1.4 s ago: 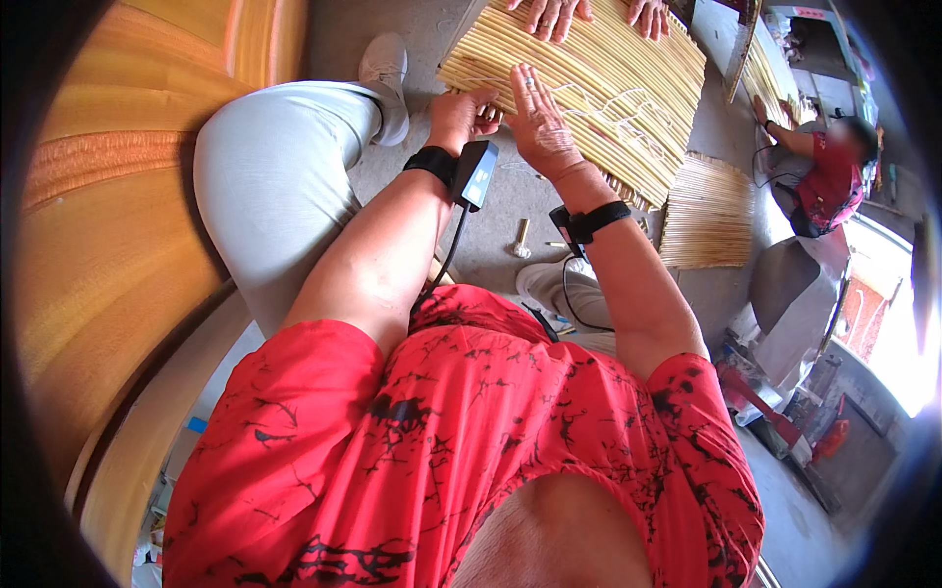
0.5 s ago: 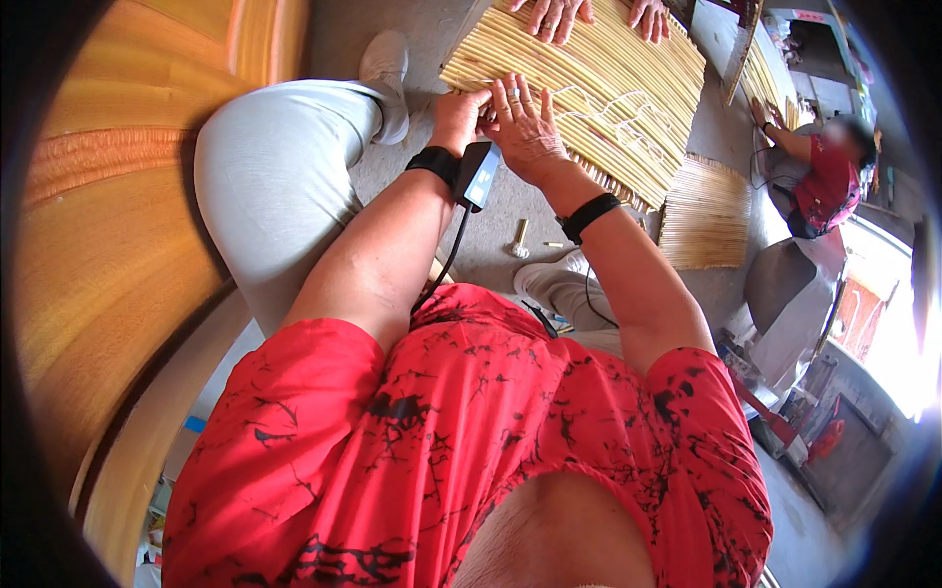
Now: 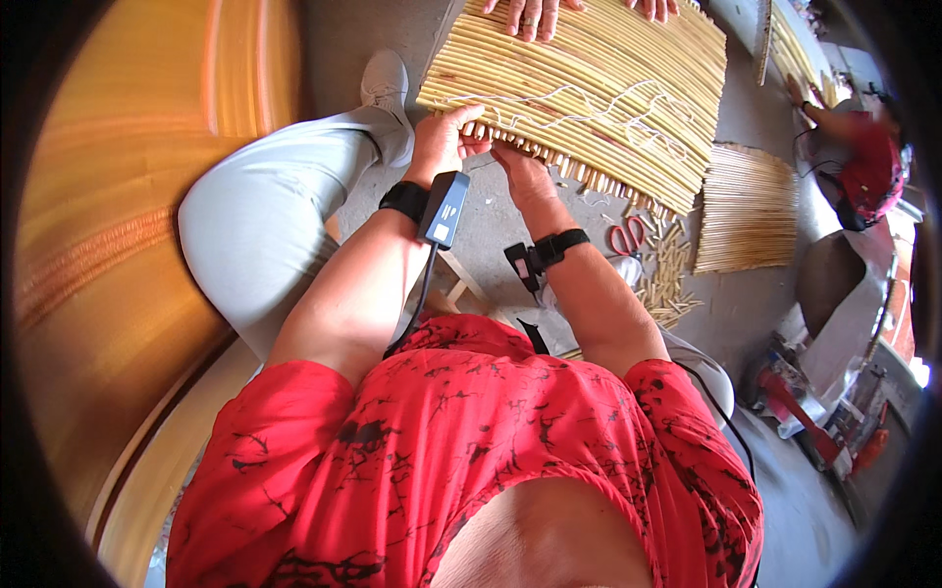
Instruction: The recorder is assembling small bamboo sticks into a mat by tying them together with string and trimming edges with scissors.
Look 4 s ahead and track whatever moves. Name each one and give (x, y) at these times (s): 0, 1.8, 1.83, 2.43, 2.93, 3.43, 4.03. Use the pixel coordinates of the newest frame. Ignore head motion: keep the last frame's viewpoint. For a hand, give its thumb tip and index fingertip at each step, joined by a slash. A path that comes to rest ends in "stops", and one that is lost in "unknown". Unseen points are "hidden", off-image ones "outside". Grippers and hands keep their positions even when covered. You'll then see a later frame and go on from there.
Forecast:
white string: (611, 112) (601, 124) (599, 122) (579, 97) (522, 77) (492, 80) (507, 95)
right hand: (491, 147)/(493, 131) (493, 184)/(501, 162) (502, 180)/(506, 164) (569, 158)/(563, 145) (703, 301)/(707, 300) (757, 275)/(749, 279) (480, 143)/(492, 144)

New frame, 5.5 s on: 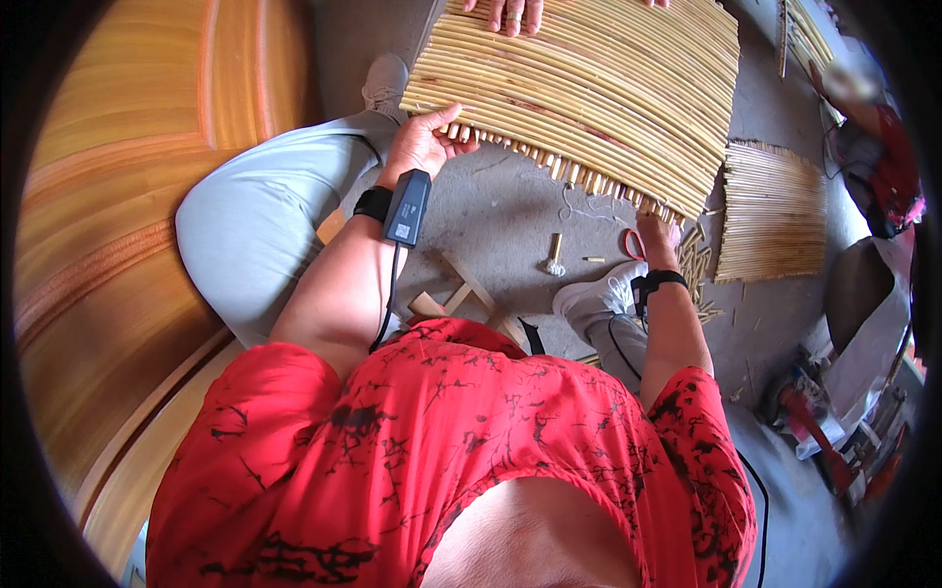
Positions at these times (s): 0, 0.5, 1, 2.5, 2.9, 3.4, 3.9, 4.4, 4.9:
white string: (586, 209) (592, 205) (596, 204) (534, 160) (603, 210) stops
left hand: (459, 105)/(466, 108) (450, 93)/(462, 102) (453, 92)/(463, 101) (453, 86)/(469, 93) (472, 100)/(467, 101) (491, 110)/(490, 120) stops
right hand: (642, 212)/(653, 202) (642, 220)/(652, 221) (629, 225)/(640, 226) (557, 181)/(549, 172) (522, 147)/(522, 142) (512, 149)/(505, 157) (509, 150)/(503, 151) (520, 142)/(510, 144) (515, 143)/(508, 138)

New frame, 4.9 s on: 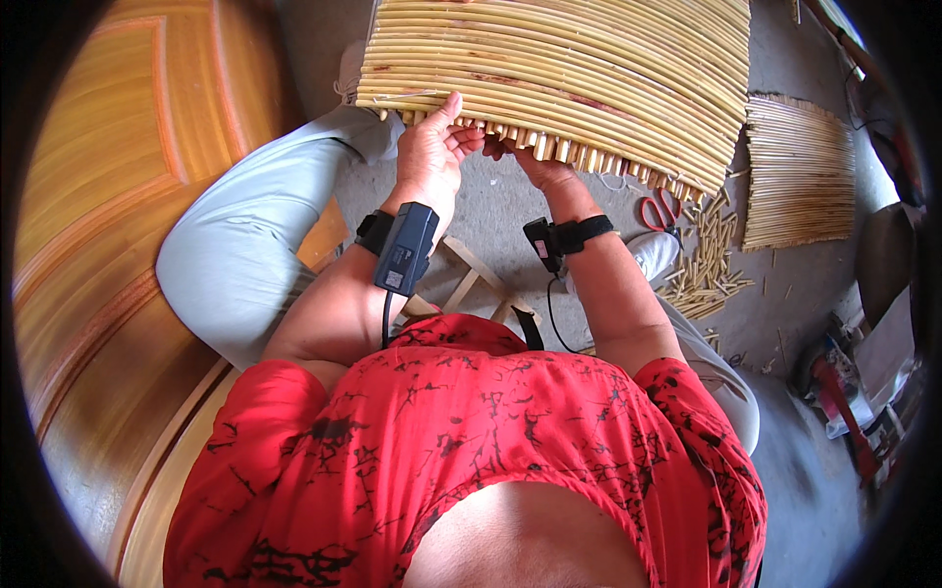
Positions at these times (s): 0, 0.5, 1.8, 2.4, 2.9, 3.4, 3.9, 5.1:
right hand: (499, 121)/(492, 116) (509, 120)/(493, 119) (565, 109)/(545, 94) (542, 120)/(532, 103) (527, 124)/(524, 105) (519, 126)/(519, 105) (512, 125)/(516, 103) (487, 147)/(488, 118)

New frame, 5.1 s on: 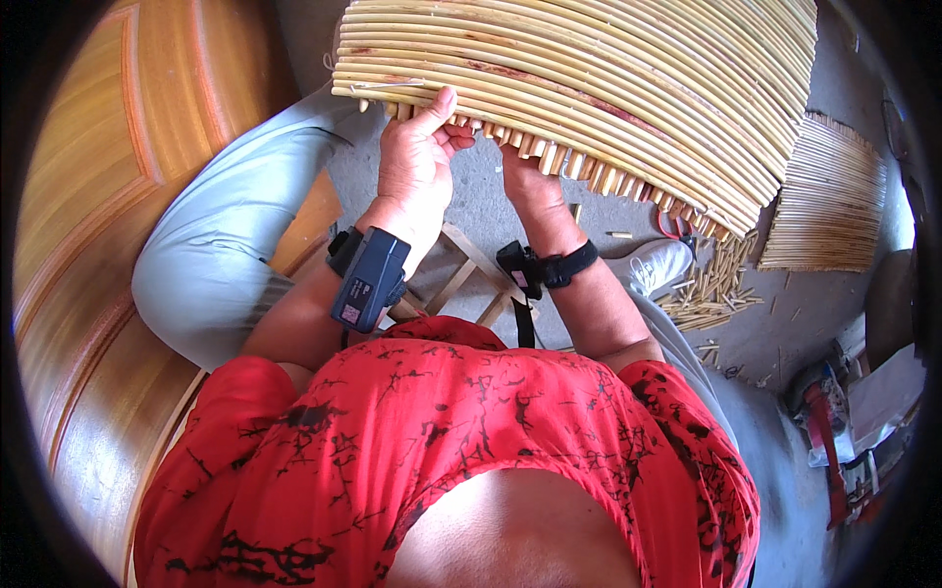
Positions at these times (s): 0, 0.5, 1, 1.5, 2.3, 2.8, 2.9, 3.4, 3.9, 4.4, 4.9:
left hand: (447, 88)/(454, 91) (440, 89)/(449, 90) (445, 87)/(450, 87) (445, 86)/(451, 88) (443, 87)/(448, 87) (444, 88)/(448, 89) (445, 88)/(447, 88) (445, 89)/(442, 86) (451, 90)/(435, 76) (448, 90)/(445, 79) (452, 89)/(452, 86)
right hand: (496, 130)/(499, 99) (496, 120)/(504, 87) (491, 130)/(490, 120) (513, 112)/(525, 87) (501, 121)/(515, 86) (490, 123)/(510, 81) (489, 124)/(509, 81) (488, 128)/(497, 96) (496, 120)/(496, 103) (497, 122)/(482, 102) (537, 123)/(534, 77)

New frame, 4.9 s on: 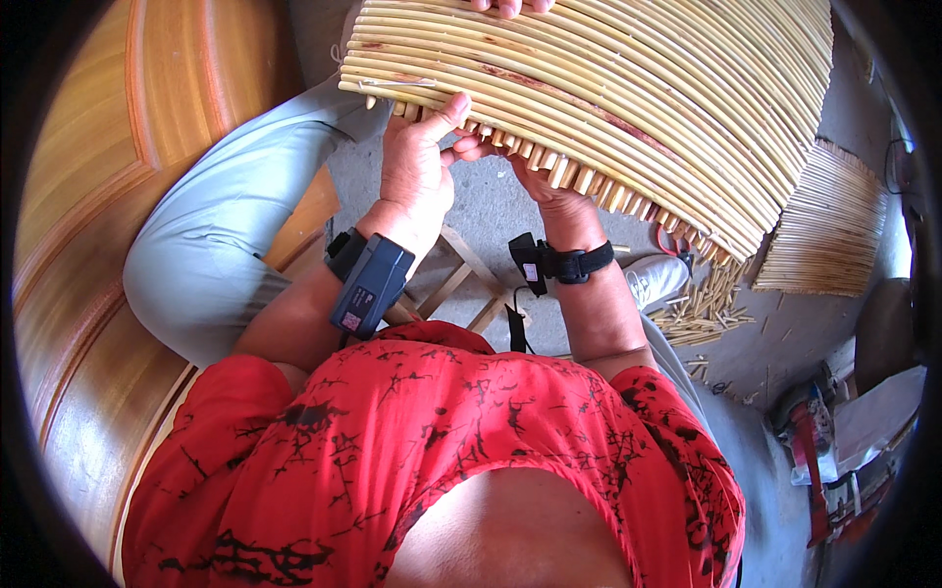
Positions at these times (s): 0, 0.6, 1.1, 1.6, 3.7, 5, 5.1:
white string: hidden (542, 153) (522, 179) (523, 169) hidden (539, 184) (536, 179)
left hand: (461, 94)/(462, 90) (484, 84)/(473, 71) (506, 69)/(501, 63) (497, 80)/(490, 71) (513, 61)/(504, 54) (518, 81)/(503, 60) (517, 81)/(502, 61)
right hand: (545, 133)/(544, 85) (561, 119)/(564, 99) (530, 141)/(548, 125) (509, 111)/(512, 104) unknown

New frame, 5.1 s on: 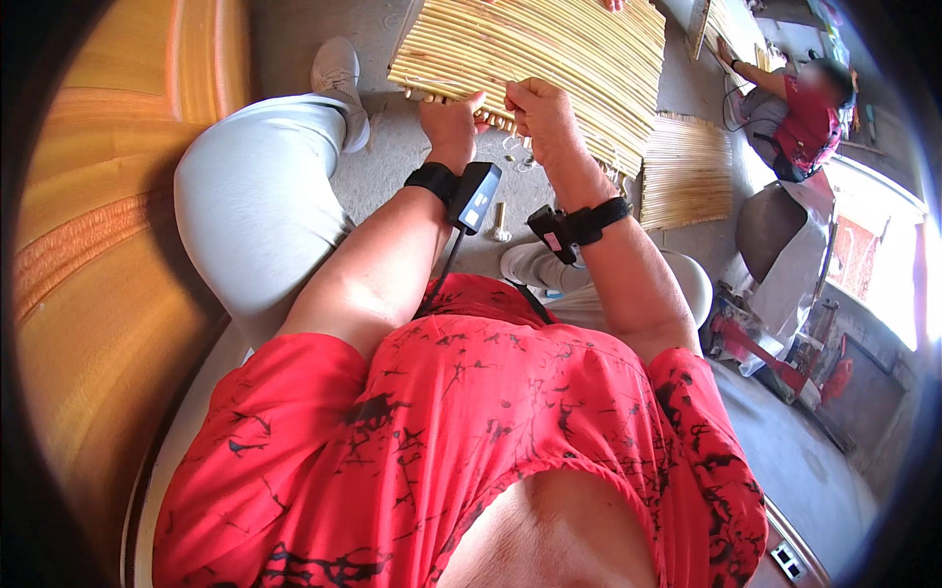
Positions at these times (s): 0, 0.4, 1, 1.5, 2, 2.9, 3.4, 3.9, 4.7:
white string: (517, 147) (517, 145) (565, 155) (636, 141) (646, 184) (572, 75) (535, 34) (473, 15) (468, 26)
left hand: (483, 94)/(465, 84) (482, 93)/(468, 85) (476, 87)/(466, 84) (469, 88)/(456, 80) (475, 87)/(463, 82) (472, 96)/(467, 99) (503, 98)/(488, 86) (437, 81)/(435, 85) (393, 74)/(387, 75)
right hand: (506, 84)/(508, 98) (507, 82)/(508, 99) (585, 130)/(594, 139) (674, 92)/(671, 97) (726, 187)/(727, 190) unknown

